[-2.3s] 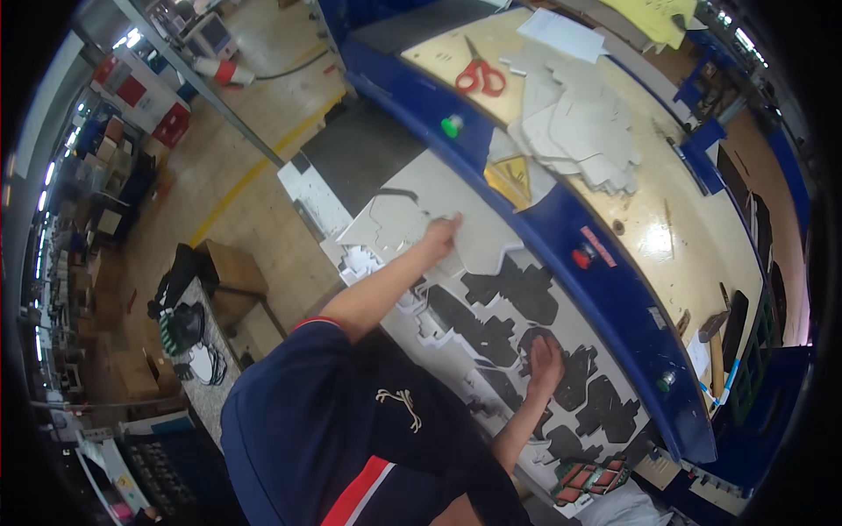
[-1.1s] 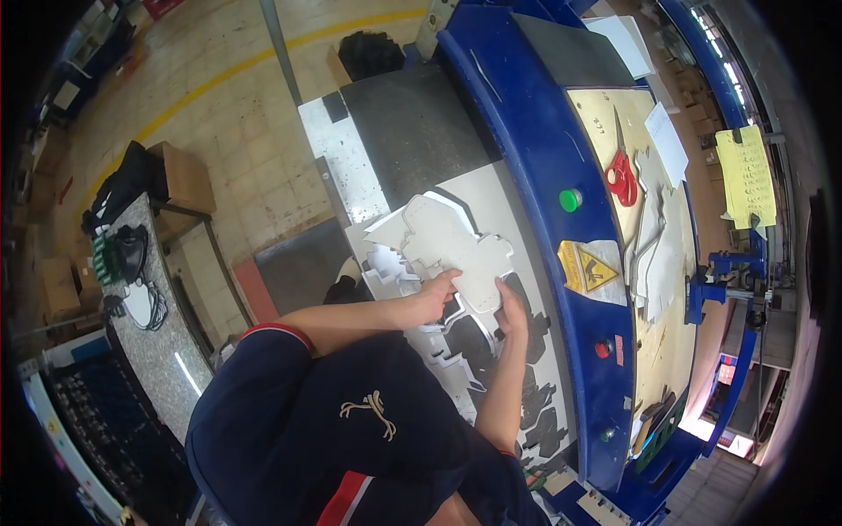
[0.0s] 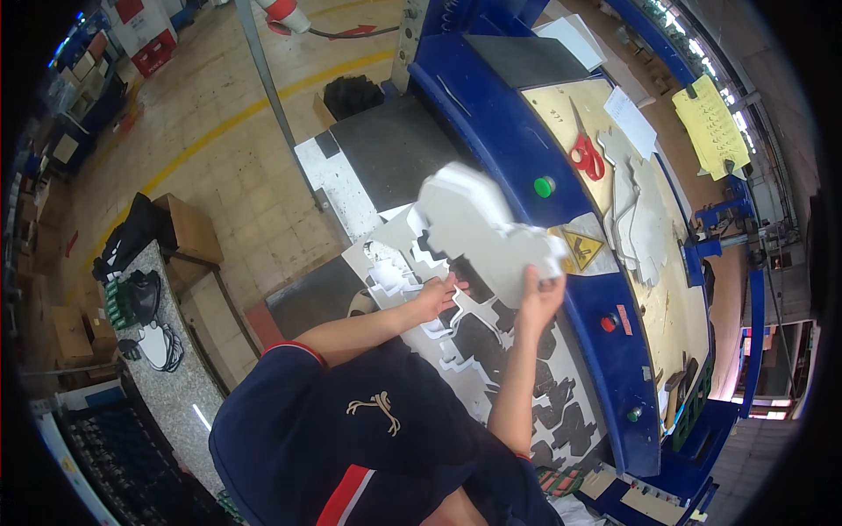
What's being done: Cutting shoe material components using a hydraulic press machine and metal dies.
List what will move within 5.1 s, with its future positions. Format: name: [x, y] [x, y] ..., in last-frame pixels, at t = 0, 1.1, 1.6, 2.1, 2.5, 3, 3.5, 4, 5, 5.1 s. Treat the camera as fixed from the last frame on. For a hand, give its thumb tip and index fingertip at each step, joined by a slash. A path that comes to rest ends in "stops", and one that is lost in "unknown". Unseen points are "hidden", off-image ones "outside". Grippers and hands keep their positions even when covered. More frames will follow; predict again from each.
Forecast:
small stack of grey cut pieces: [487, 237] [487, 311] [613, 240] [635, 217] [650, 208] [661, 227] [710, 250] [646, 237] [648, 248] [649, 246]
large stack of grey cut pieces: [635, 210] [635, 210] [635, 210] [627, 220] [642, 210] [647, 216] [694, 229] [660, 229] [660, 244] [657, 245]
left hand: [454, 270]/[459, 281] [476, 292]/[480, 272] [583, 204]/[585, 159] [640, 199]/[622, 185] [654, 210]/[654, 212] [650, 245]/[647, 229] [658, 266]/[658, 242] [642, 193]/[649, 123] [661, 216]/[663, 185] [665, 215]/[665, 185]
right hand: [531, 266]/[546, 260] [501, 339]/[524, 342] [616, 307]/[610, 307] [641, 272]/[632, 289] [655, 267]/[657, 267] [649, 313]/[642, 306] [693, 298]/[701, 299] [672, 290]/[686, 281] [653, 283]/[668, 284] [656, 279]/[669, 284]

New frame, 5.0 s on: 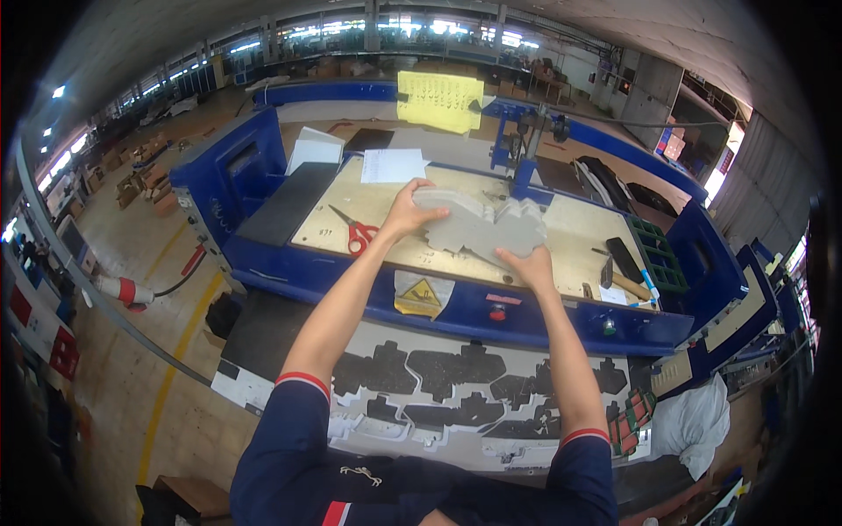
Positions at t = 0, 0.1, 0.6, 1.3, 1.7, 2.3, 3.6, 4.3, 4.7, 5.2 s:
small stack of grey cut pieces: [482, 229] [481, 226] [452, 227] [462, 231] [459, 227] [454, 226] [466, 234] stops
large stack of grey cut pieces: [482, 218] [481, 221] [452, 241] [461, 244] [459, 241] [450, 238] [466, 247] stops
green and orange cutting die: [630, 423] [630, 423] [630, 423] [630, 423] [630, 423] [630, 423] [624, 420] [661, 457] [667, 450] [605, 396]
large grey material sheet with cutouts: [471, 392] [471, 392] [471, 392] [471, 392] [471, 392] [471, 392] [506, 403] [515, 407] [488, 407] [454, 410]
left hand: [447, 209]/[431, 188] [450, 205]/[433, 185] [425, 206]/[400, 215] [432, 209]/[404, 212] [397, 246]/[422, 202] [397, 241]/[418, 195] [504, 366]/[484, 372] [494, 409]/[477, 418] [506, 424]/[492, 431] [376, 405]/[361, 391]
right hand: [497, 250]/[515, 234] [498, 245]/[517, 231] [489, 221]/[510, 236] [486, 225]/[520, 229] [498, 272]/[513, 233] [506, 266]/[527, 220] [624, 408]/[644, 413] [673, 454]/[661, 434] [693, 462]/[679, 440] [618, 405]/[597, 386]

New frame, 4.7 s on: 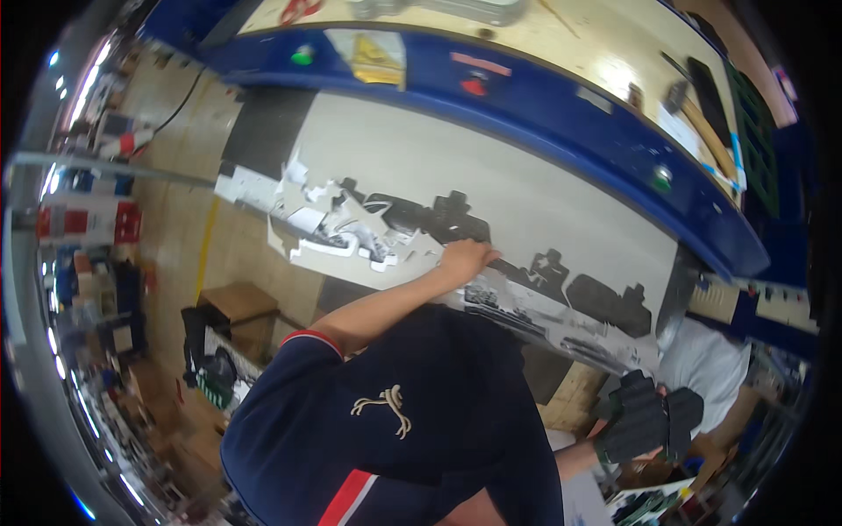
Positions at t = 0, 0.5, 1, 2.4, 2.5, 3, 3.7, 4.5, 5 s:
green and orange cutting die: [647, 418] [616, 288] [351, 150] [355, 143] [355, 143] [355, 143] [347, 146] [328, 146] [318, 146]
large grey material sheet with cutouts: [474, 224] [422, 216] [369, 206] [438, 215] [438, 208] [428, 211] stops
left hand: [498, 254]/[482, 256] [349, 197]/[337, 179] [344, 239]/[332, 227] [301, 172]/[295, 174] [304, 172]/[298, 174] [302, 174]/[297, 174] [323, 158]/[318, 125] [315, 169]/[307, 139] [315, 170]/[307, 141]
right hand: [657, 459]/[668, 413] [626, 314]/[616, 262] [361, 175]/[349, 126] [537, 274]/[545, 287] [540, 277]/[545, 291] [539, 278]/[542, 292] [402, 191]/[414, 162] [394, 189]/[408, 157] [394, 188]/[407, 155]

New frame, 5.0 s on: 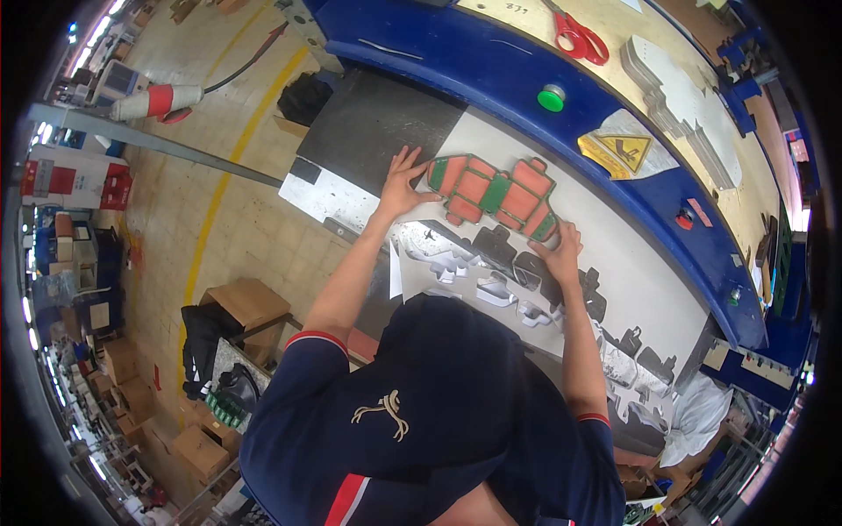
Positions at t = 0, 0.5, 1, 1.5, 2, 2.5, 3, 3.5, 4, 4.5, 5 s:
green and orange cutting die: [493, 193] [493, 193] [494, 192] [512, 146] [512, 146] [512, 146] [512, 146] [512, 146] [512, 146] [481, 179] [486, 192]
large grey material sheet with cutouts: [546, 263] [546, 263] [546, 263] [546, 263] [563, 216] [576, 224] [583, 229] [573, 231] [552, 259] [545, 263] [540, 257]
left hand: [438, 200]/[433, 161] [437, 200]/[432, 163] [440, 218]/[431, 211] [468, 227]/[434, 232] [470, 197]/[464, 195] [481, 179]/[471, 177] [482, 175]/[475, 171] [474, 190]/[467, 185] [457, 209]/[467, 209] [453, 231]/[456, 229] [455, 228]/[456, 225]
right hand: [531, 246]/[551, 216] [532, 245]/[552, 216] [537, 255]/[554, 220] [564, 179]/[570, 162] [535, 104]/[554, 125] [568, 231]/[566, 237] [612, 299]/[631, 292] [604, 309]/[628, 301] [578, 277]/[582, 274] [460, 186]/[476, 151] [445, 198]/[467, 151]

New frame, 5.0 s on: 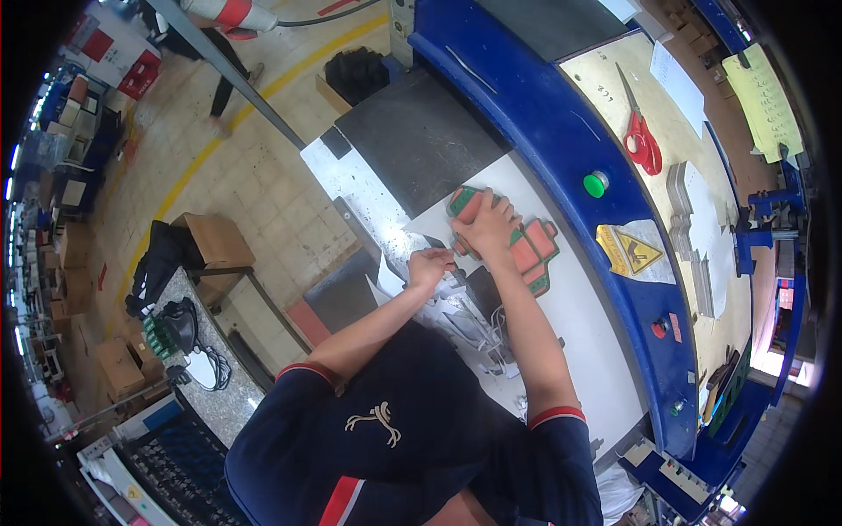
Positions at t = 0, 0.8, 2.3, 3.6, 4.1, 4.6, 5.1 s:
green and orange cutting die: [504, 239] [506, 238] [579, 335] [579, 313] [576, 308] stops
large grey material sheet with cutouts: [513, 309] [525, 306] [520, 325] stops
left hand: [450, 254]/[452, 252] [434, 228]/[432, 221] [469, 180]/[465, 176] [511, 300]/[536, 250] stops
right hand: [454, 224]/[491, 190] [455, 226]/[485, 190] [598, 342]/[620, 344] [575, 344]/[592, 335] stops

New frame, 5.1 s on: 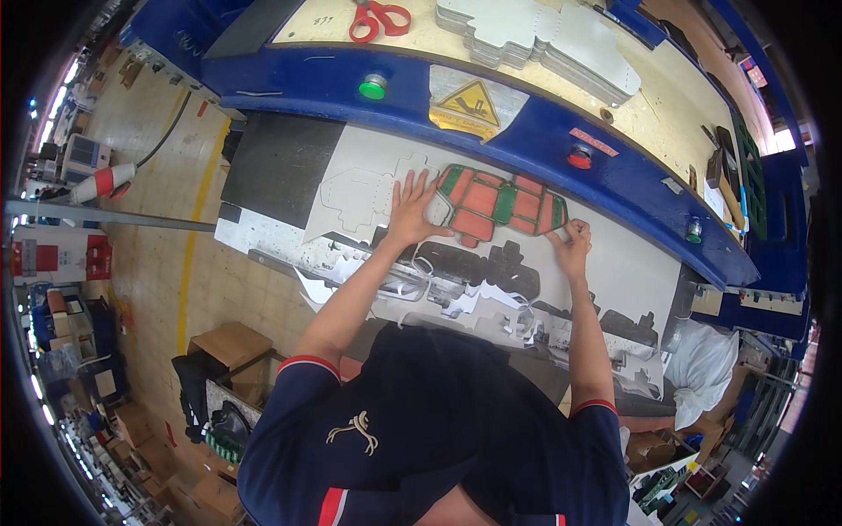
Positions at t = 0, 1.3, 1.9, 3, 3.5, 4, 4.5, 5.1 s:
green and orange cutting die: [503, 204] [503, 202] [503, 181] [503, 181] [503, 181] [503, 181] [503, 181] [502, 190]
large grey material sheet with cutouts: [489, 256] [489, 256] [489, 256] [515, 223] [518, 230] [508, 229] [499, 243] [485, 258]
left hand: [450, 236]/[435, 179] [451, 236]/[434, 180] [439, 222]/[428, 192] [503, 233]/[479, 227] [504, 230]/[481, 221] [504, 231]/[482, 224] [479, 280]/[463, 273] [446, 174]/[448, 155]
right hand: [546, 235]/[560, 222] [546, 232]/[561, 216] [577, 243]/[589, 229] [687, 255]/[679, 249] [548, 273]/[561, 263] [538, 278]/[559, 260] [522, 326]/[536, 320] [445, 218]/[467, 178]

